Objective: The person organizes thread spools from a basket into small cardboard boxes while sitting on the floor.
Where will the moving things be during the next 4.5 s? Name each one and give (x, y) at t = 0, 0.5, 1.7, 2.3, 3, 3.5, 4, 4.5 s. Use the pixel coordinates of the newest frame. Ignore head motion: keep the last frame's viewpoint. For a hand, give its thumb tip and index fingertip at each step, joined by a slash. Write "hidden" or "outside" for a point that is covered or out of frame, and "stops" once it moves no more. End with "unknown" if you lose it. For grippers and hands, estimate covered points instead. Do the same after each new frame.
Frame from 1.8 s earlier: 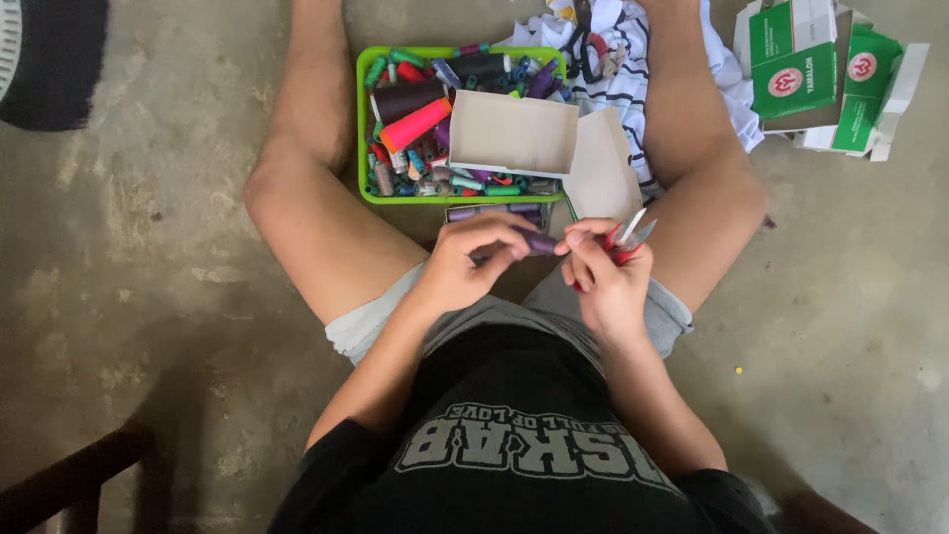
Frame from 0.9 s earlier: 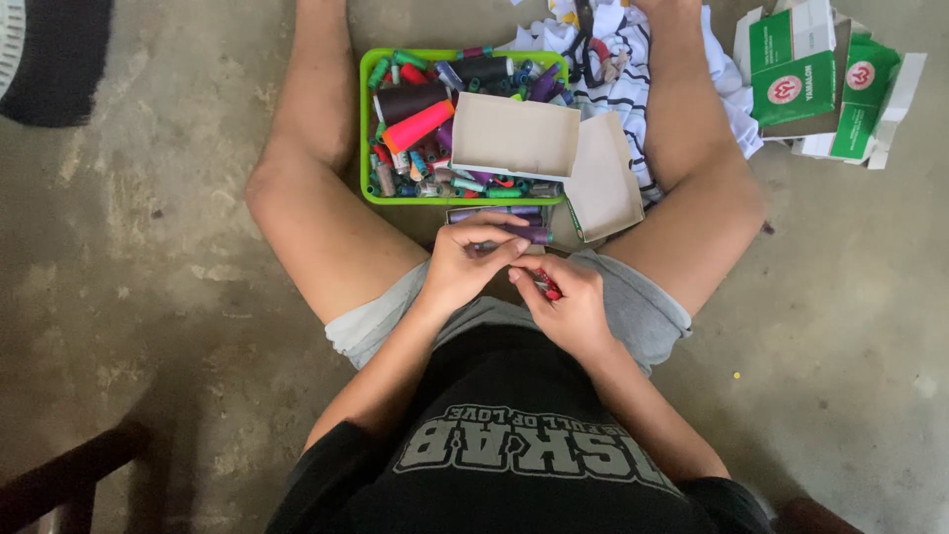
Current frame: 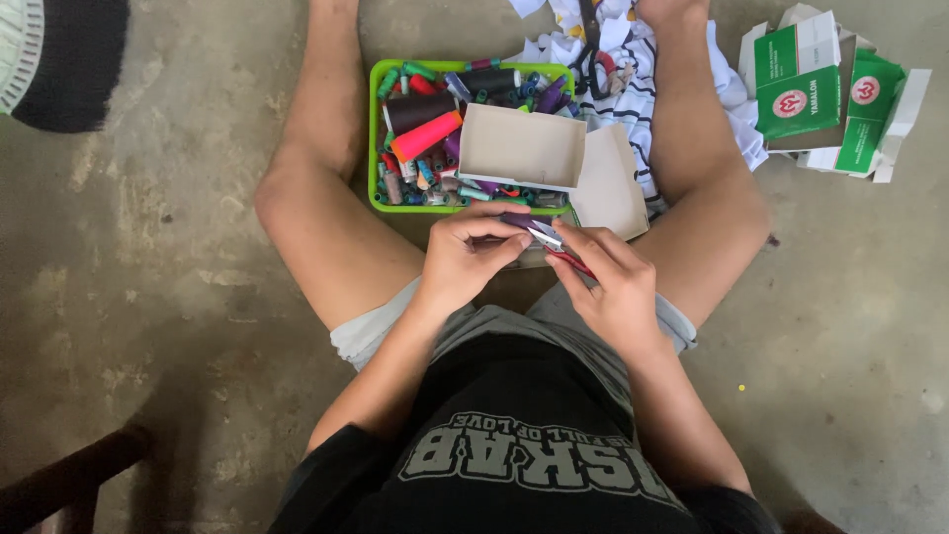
small purple thread spool: (526, 225) (526, 222) (566, 218) (508, 239) (505, 254) (497, 245) (546, 281) (514, 257)
red thread snips: (560, 252) (561, 251) (621, 226) (568, 241) (568, 241) (635, 208) (643, 204) (643, 204)
left hand: (528, 237)/(527, 225) (528, 238)/(527, 225) (308, 188)/(312, 195) (529, 251)/(525, 208) (529, 247)/(531, 240) (501, 241)/(501, 232) (557, 278)/(558, 268) (512, 246)/(514, 244)
right hand: (552, 254)/(554, 227) (554, 251)/(554, 228) (592, 219)/(583, 210) (541, 237)/(536, 225) (539, 241)/(532, 233) (619, 210)/(632, 190) (633, 221)/(556, 185) (520, 269)/(525, 245)

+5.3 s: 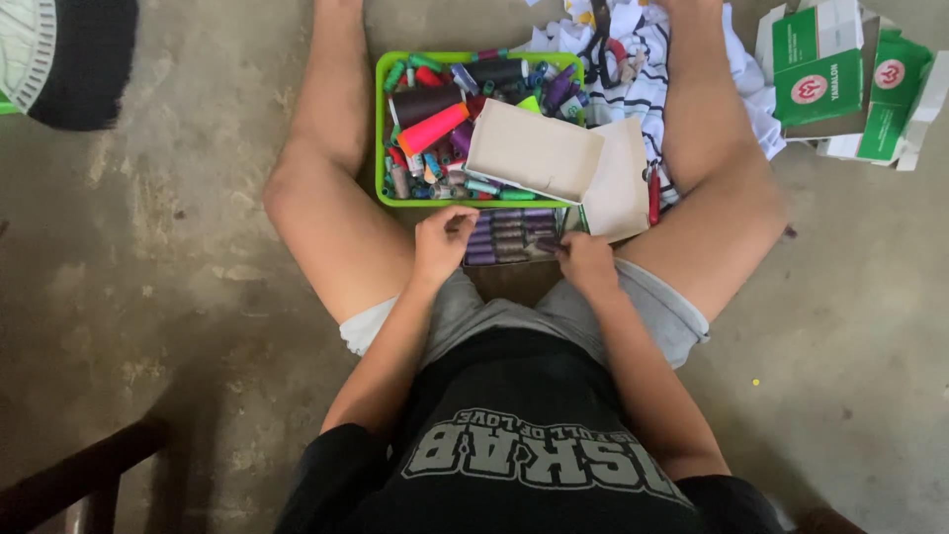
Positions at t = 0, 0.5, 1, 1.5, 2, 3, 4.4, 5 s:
small purple thread spool: (550, 246) (543, 249) (540, 239) (532, 240) (525, 242) (531, 240) hidden hidden
left hand: (472, 219)/(478, 211) (481, 225)/(485, 220) (486, 227)/(489, 224) (486, 231)/(490, 227) (474, 236)/(480, 229) (484, 254)/(478, 257) (724, 138)/(738, 105) (711, 137)/(726, 105)
right hand: (559, 251)/(564, 245) (563, 249)/(559, 253) (556, 248)/(552, 250) (541, 252)/(537, 253) (533, 255)/(531, 255) (538, 251)/(539, 251) (745, 169)/(767, 170) (730, 156)/(743, 129)

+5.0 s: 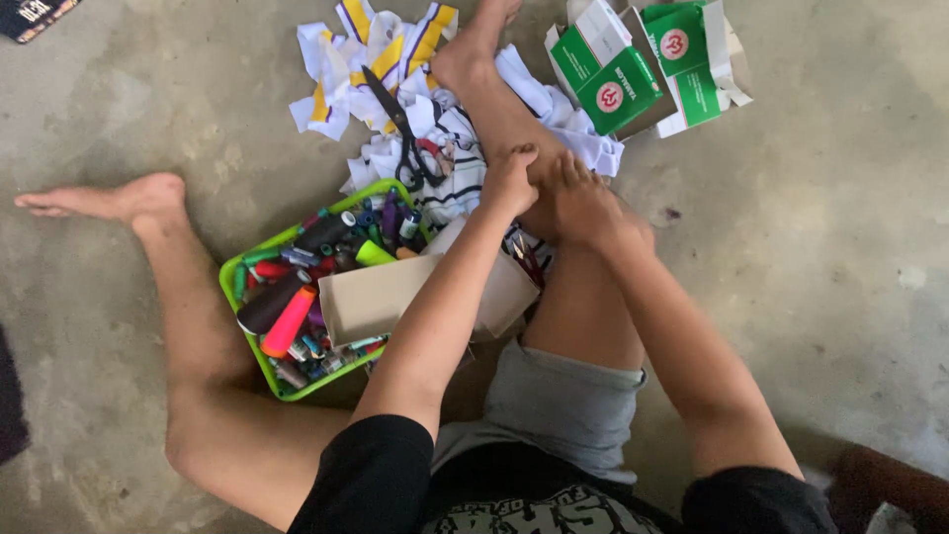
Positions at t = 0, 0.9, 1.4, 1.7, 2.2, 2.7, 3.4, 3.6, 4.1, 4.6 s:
white cardboard box tray: (374, 300) (374, 300) (374, 300) (374, 300) (374, 300) (374, 300) (374, 300) (374, 300) (374, 300) (394, 289)
green Yamalon box lid: (500, 289) (500, 289) (500, 289) (500, 289) (500, 289) (500, 289) (481, 256) (491, 217) (488, 225) (475, 238)
left hand: (537, 183)/(536, 147) (532, 178)/(532, 146) (537, 176)/(534, 140) (532, 177)/(534, 148) (540, 168)/(536, 146) (483, 383)/(489, 366) (377, 389)/(380, 381) (379, 393)/(379, 385) (369, 375)/(353, 358) (376, 350)/(362, 329)
right hand: (560, 195)/(559, 165) (585, 207)/(586, 188) (556, 186)/(565, 137) (582, 213)/(577, 190) (564, 163)/(575, 149) (535, 276)/(543, 271) (524, 262)/(530, 259) (530, 247)/(538, 246) (508, 258)/(524, 255) (488, 273)/(508, 254)

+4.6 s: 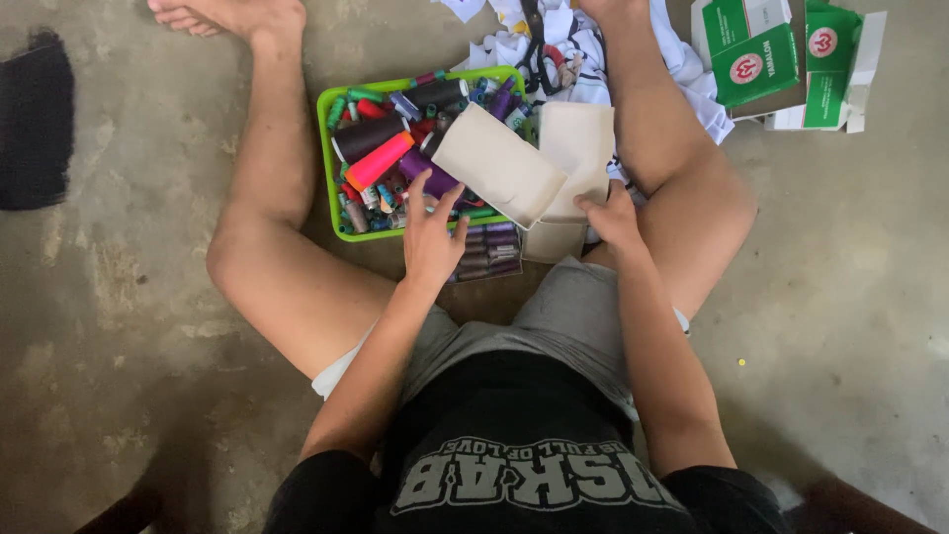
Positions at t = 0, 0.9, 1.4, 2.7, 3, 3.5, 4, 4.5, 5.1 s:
white cardboard box tray: (498, 165) (514, 229) (447, 270) (510, 235) (545, 214) (527, 222) (521, 207) (546, 194) (585, 192)
green Yamalon box lid: (575, 157) (630, 134) (879, 222) (802, 232) stops
green-sided cardboard box half: (553, 240) (584, 216) (766, 208) (763, 195) stops
left hand: (461, 215)/(459, 187) (478, 217)/(491, 210) (446, 263)/(447, 270) (441, 249)/(442, 242) (443, 256)/(410, 237) (437, 266)/(412, 238) (410, 256)/(400, 257) (422, 268)/(418, 265) (471, 158)/(474, 142)
right hand: (574, 195)/(596, 188) (622, 169)/(638, 170) (807, 248)/(803, 252) (554, 220)/(549, 222) (578, 214)/(558, 217) (564, 223)/(555, 220) (565, 212)/(556, 216) (583, 209)/(567, 213) (573, 228)/(552, 209)

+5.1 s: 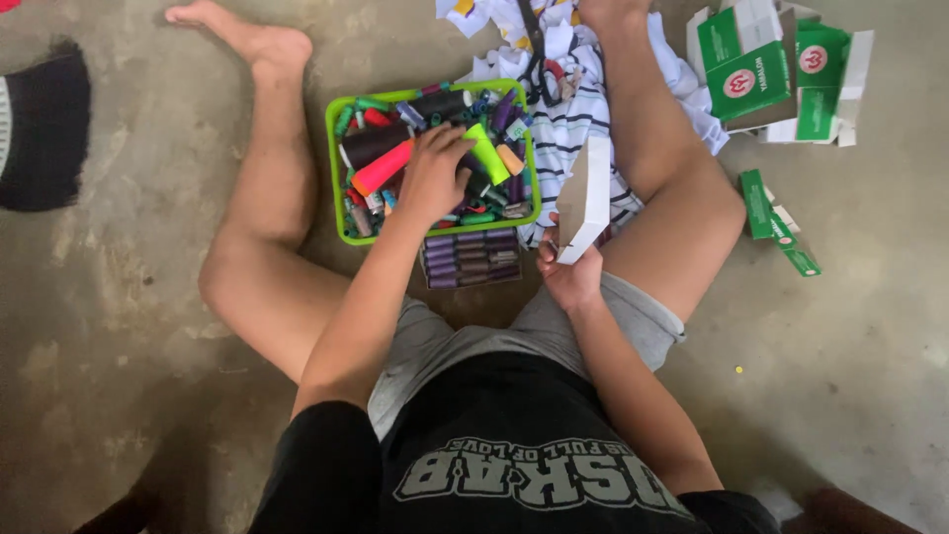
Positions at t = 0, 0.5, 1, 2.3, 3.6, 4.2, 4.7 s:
white cardboard box tray: (583, 200) (544, 195) (668, 75) (692, 100) stops
green Yamalon box lid: (793, 242) (793, 242) (793, 242) (846, 215) (486, 278) (471, 263) (476, 267)
left hand: (472, 165)/(474, 149) (308, 249)/(294, 233) (329, 247)/(301, 238) (628, 226)/(639, 206) (442, 279)/(433, 267) (431, 258)/(419, 239) (434, 260)/(419, 243)
right hand: (570, 235)/(550, 216) (565, 222)/(542, 234) (638, 185)/(625, 161) (842, 284)/(866, 275) (520, 260)/(531, 243) (510, 258)/(522, 233) (509, 253)/(515, 229)

